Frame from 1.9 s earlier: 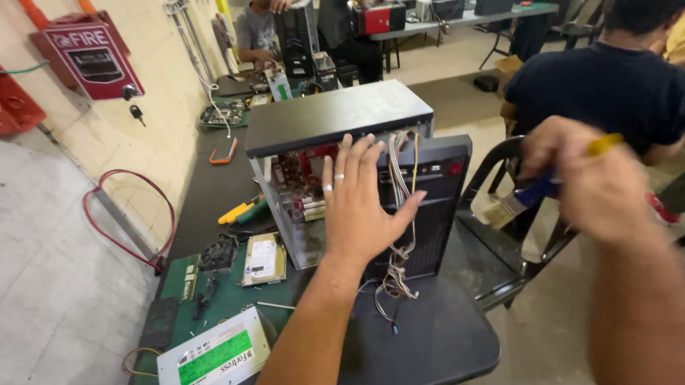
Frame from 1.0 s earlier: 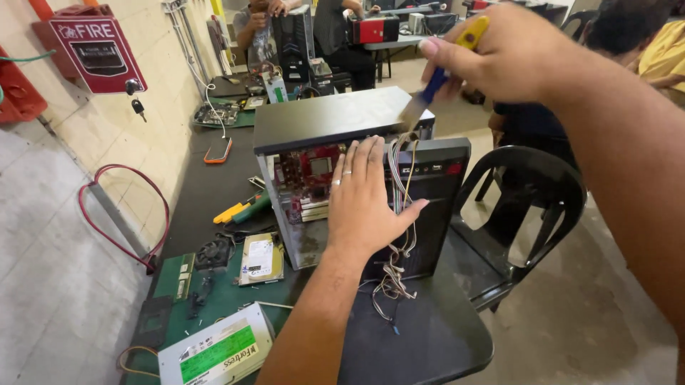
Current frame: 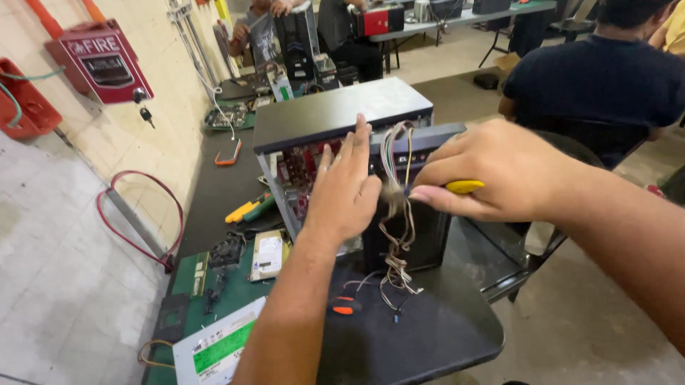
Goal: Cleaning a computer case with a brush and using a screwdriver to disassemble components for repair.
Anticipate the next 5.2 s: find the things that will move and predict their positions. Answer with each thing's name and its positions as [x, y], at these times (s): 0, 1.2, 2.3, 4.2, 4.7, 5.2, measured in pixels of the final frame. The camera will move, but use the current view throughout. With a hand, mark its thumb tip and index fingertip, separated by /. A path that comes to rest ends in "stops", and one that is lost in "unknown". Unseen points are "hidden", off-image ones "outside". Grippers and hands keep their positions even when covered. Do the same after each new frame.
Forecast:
blue and yellow paintbrush: [428, 190] [449, 214] [448, 259] [479, 302] [471, 304] [472, 308]
black front panel with wires: [415, 209] [417, 198] [416, 196] hidden hidden [394, 195]
left hand: [374, 173]/[360, 116] [369, 180]/[407, 142] [410, 177]/[401, 145] unknown
right hand: [417, 193]/[425, 189] [447, 258]/[447, 237] [471, 300]/[456, 272] [506, 279]/[486, 293] [496, 283]/[478, 300] [499, 286]/[477, 303]

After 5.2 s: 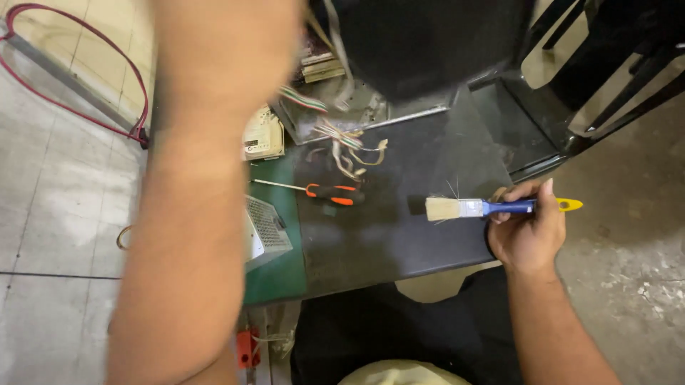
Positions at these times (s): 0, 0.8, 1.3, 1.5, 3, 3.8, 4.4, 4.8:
blue and yellow paintbrush: [503, 207] [478, 162] outside [648, 195] [507, 168] [514, 160] hidden hidden
black front panel with wires: [428, 37] outside [558, 40] [530, 84] [495, 63] [496, 64] [554, 80] [475, 131]
left hand: [407, 13]/outside [323, 30]/outside outside [506, 33]/outside [449, 58]/outside [448, 59]/outside [500, 156]/[455, 137] [530, 167]/[523, 158]
right hand: [549, 183]/[511, 202] [493, 171]/[484, 169] outside/[678, 195] [682, 200]/[632, 183] [517, 182]/[512, 178] [535, 176]/[556, 176] [442, 221]/[505, 151] [453, 180]/[512, 127]

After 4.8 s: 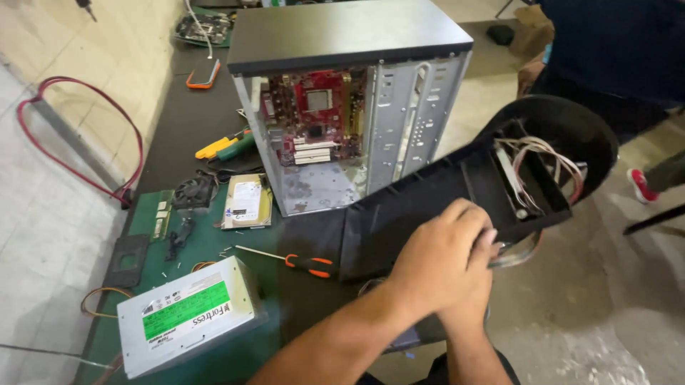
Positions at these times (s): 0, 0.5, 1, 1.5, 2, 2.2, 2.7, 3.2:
black front panel with wires: [449, 209] [484, 204] [566, 205] [593, 214] [616, 241] [606, 249] [589, 249] [585, 248]
open metal computer case: [348, 107] [348, 107] [350, 103] [347, 106] [349, 126] [343, 140] [373, 136] [364, 136]
left hand: [492, 237]/[486, 231] [354, 201]/[356, 198] [289, 180]/[263, 166] [274, 177]/[260, 162] [268, 176]/[258, 171] [264, 176]/[257, 172] [320, 190]/[300, 180] [415, 252]/[345, 194]
right hand: [434, 247]/[475, 208] [490, 235]/[521, 211] [581, 250]/[617, 231] [637, 268]/[663, 249] [627, 310]/[658, 297] [594, 317]/[653, 304] [602, 314]/[648, 301] [590, 316]/[641, 301]

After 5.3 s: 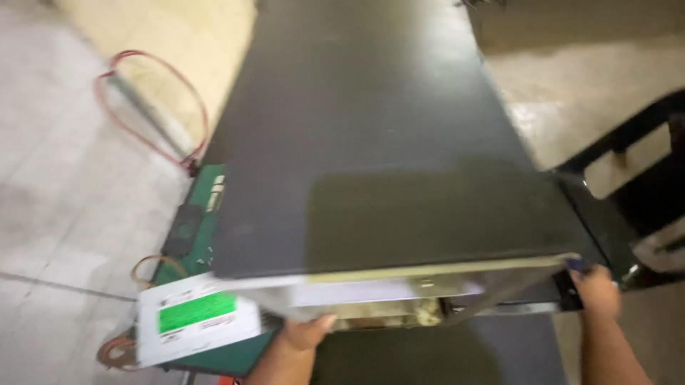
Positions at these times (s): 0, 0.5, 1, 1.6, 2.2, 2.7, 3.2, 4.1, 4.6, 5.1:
blue and yellow paintbrush: [576, 264] [581, 285] [606, 376] [519, 372] outside [469, 335] [401, 351] outside outside [455, 354]
open metal computer case: [380, 182] [400, 195] [390, 199] [378, 214] [377, 210] [383, 215] [384, 211] [385, 200] [384, 202] [379, 205]
left hand: [331, 318]/[314, 292] [332, 346]/[300, 259] [328, 345]/[292, 270] [322, 355]/[288, 278] [326, 360]/[285, 285] [322, 355]/[289, 284] [327, 359]/[288, 282] [326, 354]/[292, 277] stops

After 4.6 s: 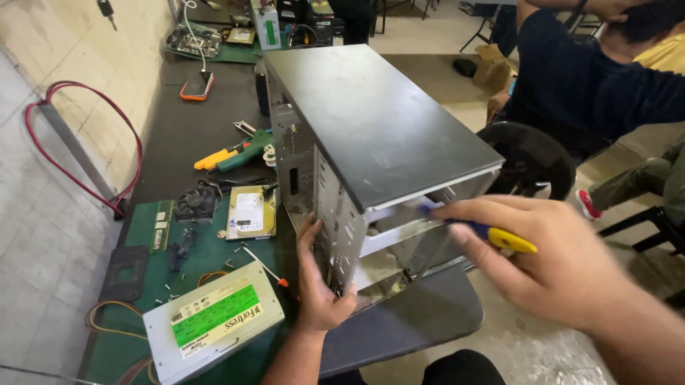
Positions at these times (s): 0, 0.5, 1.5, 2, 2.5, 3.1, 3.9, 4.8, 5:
blue and yellow paintbrush: [469, 225] [458, 214] [444, 222] [517, 287] [396, 275] [410, 281] [415, 294] [484, 306] [487, 326]
open metal computer case: [375, 171] [373, 174] [385, 175] [390, 173] [393, 182] [395, 186] [395, 182] [391, 178] [387, 181]
left hand: [346, 285]/[319, 224] [347, 288]/[320, 226] [365, 282]/[326, 222] [366, 296]/[308, 209] [350, 287]/[307, 222] [348, 288]/[316, 221] stops
right hand: [453, 234]/[438, 217] [448, 219]/[436, 201] [452, 220]/[416, 226] [574, 288]/[542, 282] [394, 282]/[381, 273] [405, 288]/[399, 269] [419, 306]/[410, 287] [517, 312]/[497, 304] [507, 336]/[494, 328]

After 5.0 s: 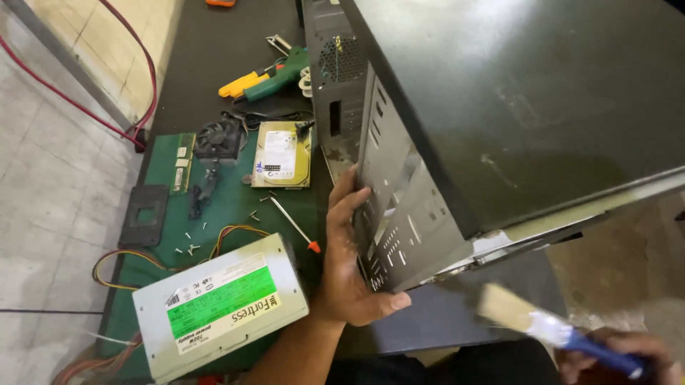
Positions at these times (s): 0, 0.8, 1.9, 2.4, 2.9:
blue and yellow paintbrush: [580, 342] [496, 297] [424, 349] [417, 315] [397, 297]
open metal computer case: [492, 139] [516, 137] [480, 228] [483, 219] [470, 213]
left hand: [405, 297]/[367, 196] [407, 307]/[370, 203] [406, 299]/[370, 199] [406, 297]/[373, 204] [398, 299]/[349, 198]
right hand: [611, 363]/[591, 346] [485, 288]/[474, 264] [415, 349]/[404, 335] [411, 318]/[413, 301] [392, 297]/[388, 282]

